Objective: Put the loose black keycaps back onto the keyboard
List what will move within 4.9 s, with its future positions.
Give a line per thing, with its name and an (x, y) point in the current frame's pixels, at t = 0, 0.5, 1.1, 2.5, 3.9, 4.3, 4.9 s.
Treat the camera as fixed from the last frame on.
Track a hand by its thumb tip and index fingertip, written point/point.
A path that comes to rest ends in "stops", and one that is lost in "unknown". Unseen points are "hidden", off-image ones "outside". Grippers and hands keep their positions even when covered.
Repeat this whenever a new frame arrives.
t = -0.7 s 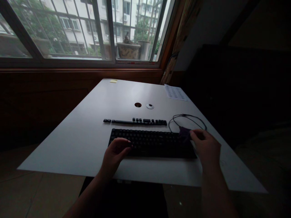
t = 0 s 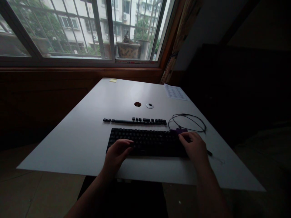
purple cleaning cloth: (179, 134) (144, 151) stops
black keycap: (133, 145) (139, 149) stops
left hand: (131, 148)/(128, 147) (139, 153)/(137, 153) stops
right hand: (179, 134)/(181, 137) (146, 148)/(146, 150) (142, 151)/(141, 152) (141, 151)/(140, 152) (141, 150)/(141, 153) (143, 149)/(142, 151) (143, 148)/(142, 150)

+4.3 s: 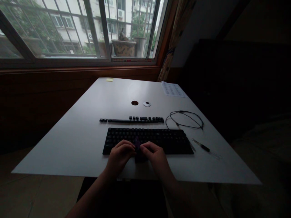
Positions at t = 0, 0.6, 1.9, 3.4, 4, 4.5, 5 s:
purple cleaning cloth: (138, 149) (138, 149) (141, 147) (190, 132) stops
black keycap: (136, 149) (135, 148) (130, 140) (135, 146) (133, 146) (134, 147) (142, 146)
left hand: (135, 151)/(134, 153) (135, 151)/(133, 153) (124, 140)/(126, 136) (133, 148)/(134, 147) (134, 150)/(129, 145) (134, 149)/(129, 146) (117, 139)/(117, 140)
right hand: (140, 148)/(139, 150) (140, 147)/(139, 148) (145, 142)/(144, 143) (137, 151)/(135, 146) (137, 151)/(135, 149) (137, 152)/(134, 149) (144, 148)/(142, 145)

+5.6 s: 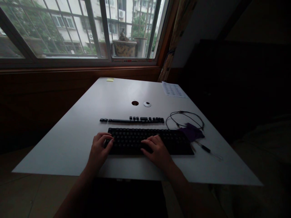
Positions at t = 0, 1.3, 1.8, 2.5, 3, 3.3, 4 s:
right hand: (143, 148)/(141, 143) (142, 147)/(140, 145) (143, 148)/(140, 144) (142, 148)/(140, 145) (143, 153)/(139, 146) (143, 155)/(139, 147) (146, 155)/(142, 148)

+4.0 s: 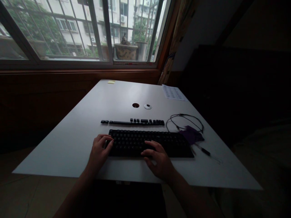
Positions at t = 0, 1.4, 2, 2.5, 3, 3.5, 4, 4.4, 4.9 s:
black keycap: (131, 120) (131, 119) (143, 146) stops
left hand: (112, 141)/(113, 142) (132, 120)/(131, 119) (142, 148)/(143, 145) (144, 150)/(144, 148) (143, 150)/(144, 147) (143, 149)/(144, 148) (143, 149)/(143, 147) stops
right hand: (146, 157)/(143, 150) (157, 150)/(154, 150) (164, 145)/(160, 145) (162, 145)/(159, 146) (156, 148)/(151, 146) (153, 152)/(146, 148) (155, 152)/(149, 152) (167, 144)/(162, 142) (191, 141)/(189, 138)

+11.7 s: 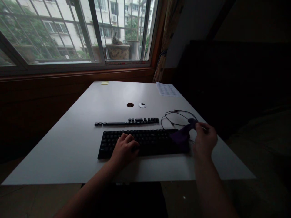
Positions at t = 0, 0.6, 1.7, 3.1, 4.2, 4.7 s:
black keycap: (130, 120) (130, 120) (130, 120) (130, 120) (136, 131) (144, 147)
left hand: (136, 149)/(139, 147) (136, 151)/(137, 142) (106, 157)/(104, 139) (126, 118)/(127, 118) (135, 133)/(136, 130) (143, 150)/(143, 147)

